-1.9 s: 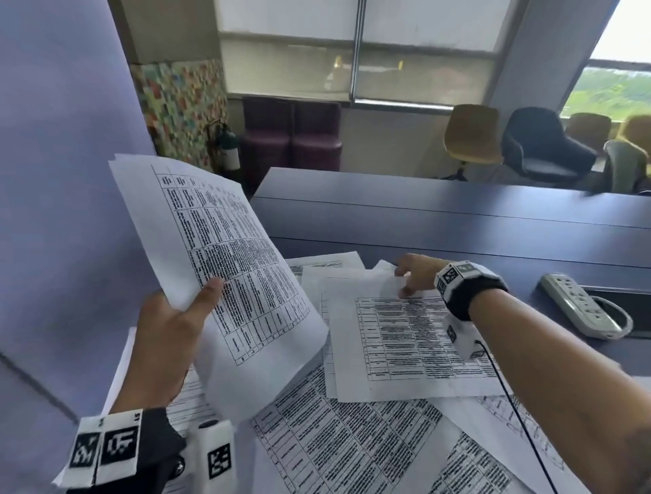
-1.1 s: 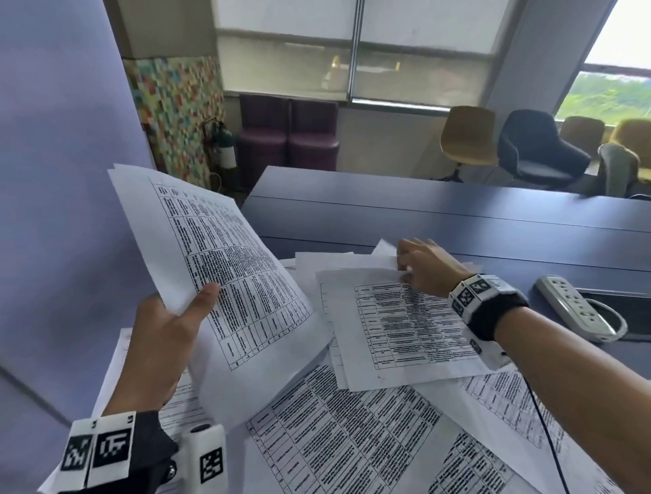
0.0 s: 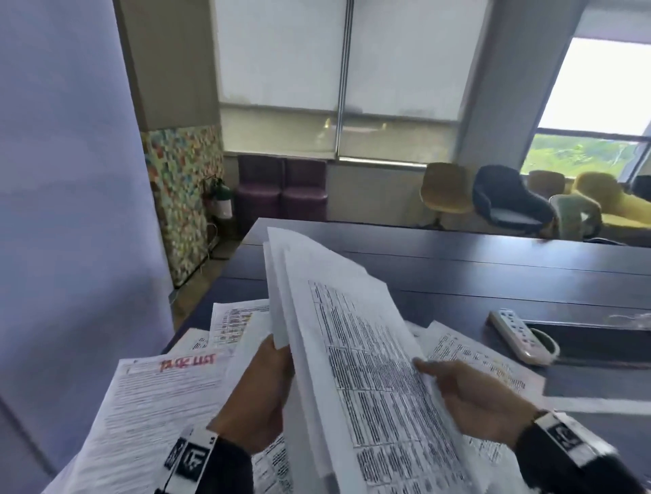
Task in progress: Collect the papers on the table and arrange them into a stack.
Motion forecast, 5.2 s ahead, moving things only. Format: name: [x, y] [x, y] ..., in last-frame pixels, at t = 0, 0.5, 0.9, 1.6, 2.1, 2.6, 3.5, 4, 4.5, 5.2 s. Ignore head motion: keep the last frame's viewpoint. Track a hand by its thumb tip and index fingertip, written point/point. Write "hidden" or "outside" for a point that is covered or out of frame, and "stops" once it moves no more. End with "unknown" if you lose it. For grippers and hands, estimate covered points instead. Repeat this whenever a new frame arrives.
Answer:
stack of printed papers: [315, 367] [366, 349] [366, 357] [367, 347] [280, 318] [207, 283] [158, 276] stops
printed table sheets: [371, 377] [372, 349] [366, 357] [367, 347] [280, 318] [207, 283] [158, 276] stops
printed table sheet: [478, 367] [478, 367] [478, 367] [478, 367] [478, 367] [461, 390] [303, 393] [284, 428] [310, 428] [314, 430]
left hand: [323, 330]/[334, 331] [296, 302]/[319, 297] [313, 349]/[300, 316] [317, 358]/[309, 335] [252, 322]/[256, 329] [187, 301]/[180, 340] [141, 291]/[115, 343] [148, 289]/[118, 338] [141, 288]/[114, 338] [141, 291]/[128, 333]
right hand: [411, 371]/[395, 370] [449, 331]/[458, 294] [417, 374]/[425, 346] [415, 369]/[417, 348] [383, 388]/[381, 352] [399, 404]/[396, 407] [297, 435]/[254, 385] [229, 407]/[235, 384] [294, 428]/[239, 387] [278, 428]/[246, 402]

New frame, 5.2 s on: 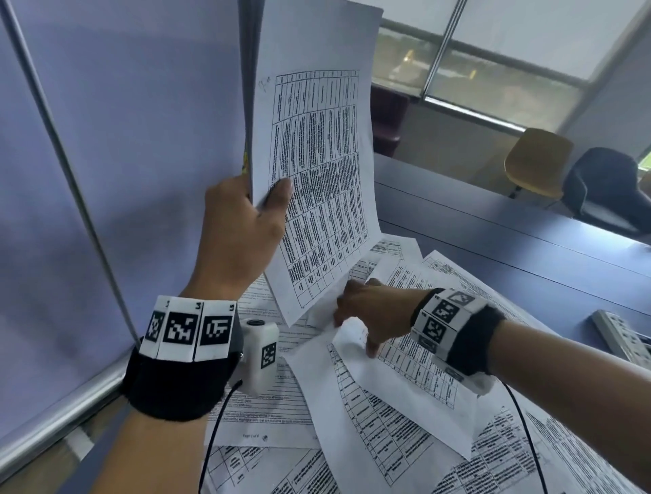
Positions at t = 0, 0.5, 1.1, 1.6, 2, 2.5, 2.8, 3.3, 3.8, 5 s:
stack of printed papers: [315, 163] [284, 155] [277, 159] [324, 202] [377, 273] [411, 278] [413, 221] [422, 235] [458, 307] [530, 297]
printed table sheets: [315, 163] [284, 155] [277, 159] [324, 202] hidden hidden hidden hidden hidden hidden
printed table sheet: [412, 372] [388, 339] [391, 337] [426, 284] [535, 261] [551, 271] [621, 241] [531, 277] [593, 346] [627, 321]
printed table sheet: [376, 423] [383, 390] [385, 387] [373, 324] [416, 304] [426, 248] [449, 182] [457, 183] hidden hidden
left hand: [289, 176]/[274, 218] [262, 171]/[258, 207] [257, 173]/[238, 216] [303, 200]/[283, 233] [397, 230]/[394, 259] [403, 253]/[411, 244] [374, 221]/[370, 201] [405, 223]/[409, 267] [478, 262]/[449, 293] [462, 262]/[459, 230]
right hand: [365, 356]/[331, 322] [334, 306]/[304, 314] [343, 310]/[330, 322] [456, 221]/[461, 213] [592, 164]/[592, 182] outside outside/[650, 243] outside/[634, 240] outside [613, 295]/outside

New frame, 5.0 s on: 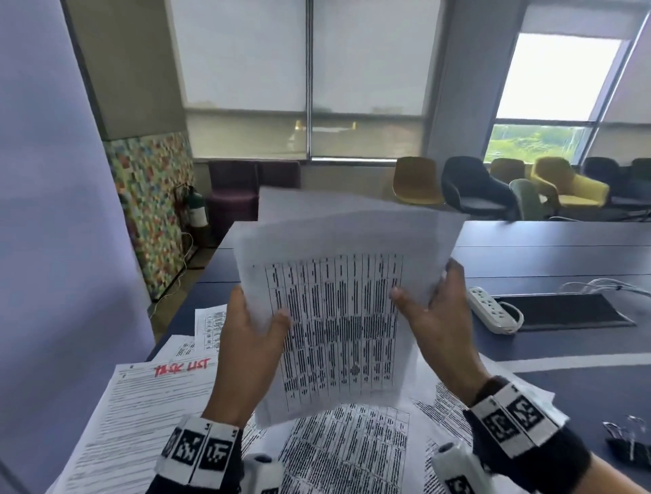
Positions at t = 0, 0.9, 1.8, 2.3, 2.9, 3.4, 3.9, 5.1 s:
stack of printed papers: [341, 316] [341, 331] [378, 329] [450, 333] hidden hidden hidden hidden
printed table sheet: [341, 321] [341, 331] [378, 329] [450, 333] hidden hidden hidden hidden
sheet with red TASK LIST heading: [142, 423] [142, 423] [170, 450] [191, 359] hidden hidden hidden hidden
left hand: [286, 309]/[272, 286] [287, 315]/[281, 299] [117, 412]/[97, 420] [177, 279]/[171, 288] unknown
right hand: [392, 291]/[422, 262] [397, 307]/[402, 296] [427, 312]/[425, 298] [494, 299]/[500, 291] unknown

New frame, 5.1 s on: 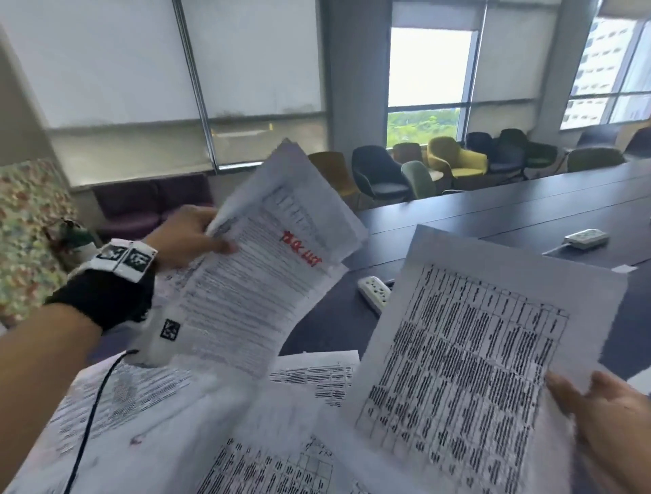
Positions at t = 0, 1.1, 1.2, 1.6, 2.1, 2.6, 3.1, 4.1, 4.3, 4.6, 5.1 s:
stack of printed papers: hidden [288, 385] [280, 361] [266, 381] [273, 368] [269, 352] [273, 375] outside outside outside outside
sheet with red TASK LIST heading: hidden [292, 393] [284, 379] [266, 381] [273, 368] [269, 352] [273, 375] outside outside outside outside
printed table sheet: [264, 463] [264, 463] [264, 463] [264, 463] [264, 463] [264, 463] [264, 463] outside outside outside outside

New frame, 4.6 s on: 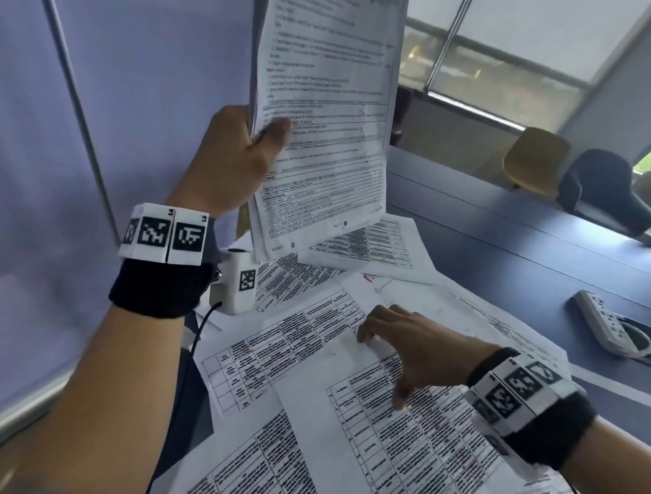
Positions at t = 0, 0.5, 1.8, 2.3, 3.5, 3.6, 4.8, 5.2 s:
stack of printed papers: [325, 117] [340, 129] [314, 124] [290, 118] [285, 104] [281, 100] [378, 229] [457, 240]
sheet with red TASK LIST heading: [325, 117] [340, 129] [314, 124] [290, 118] [285, 104] [281, 100] [353, 182] hidden
printed table sheet: [402, 428] [401, 431] [363, 436] [350, 428] [341, 387] [343, 382] [438, 238] [487, 234]
printed table sheet: [285, 348] [285, 348] [285, 348] [285, 348] [264, 338] [264, 332] [466, 103] [513, 57]
left hand: [287, 112]/[297, 103] [306, 123]/[315, 120] [279, 110]/[286, 111] [255, 96]/[268, 98] [244, 99]/[256, 92] [240, 100]/[250, 93] [389, 171]/[392, 198] [431, 192]/[415, 171]
right hand: [385, 413]/[353, 339] [388, 412]/[363, 329] [341, 389]/[329, 375] [337, 386]/[317, 376] [312, 332]/[298, 318] [315, 332]/[308, 318] [498, 237]/[475, 247] [516, 245]/[522, 229]

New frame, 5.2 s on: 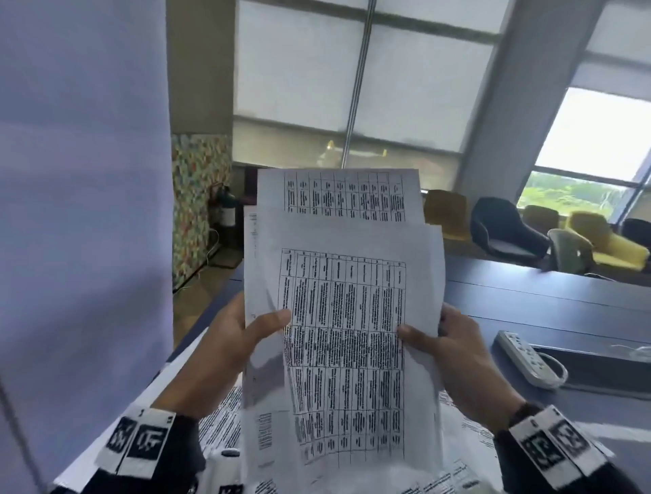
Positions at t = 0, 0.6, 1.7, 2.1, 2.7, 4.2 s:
stack of printed papers: [344, 341] [367, 354] [365, 355] [367, 362] [369, 336] [223, 266]
printed table sheet: [344, 346] [367, 354] [365, 355] [367, 362] [369, 336] [223, 266]
printed table sheet: [341, 194] [393, 245] hidden hidden hidden hidden
left hand: [295, 315]/[293, 289] [318, 310]/[312, 286] [320, 305]/[317, 279] [323, 316]/[323, 290] [316, 321]/[318, 289] [209, 265]/[191, 276]
right hand: [399, 329]/[401, 313] [417, 352]/[441, 325] [437, 337]/[433, 330] [433, 344]/[433, 336] [431, 349]/[433, 331] outside

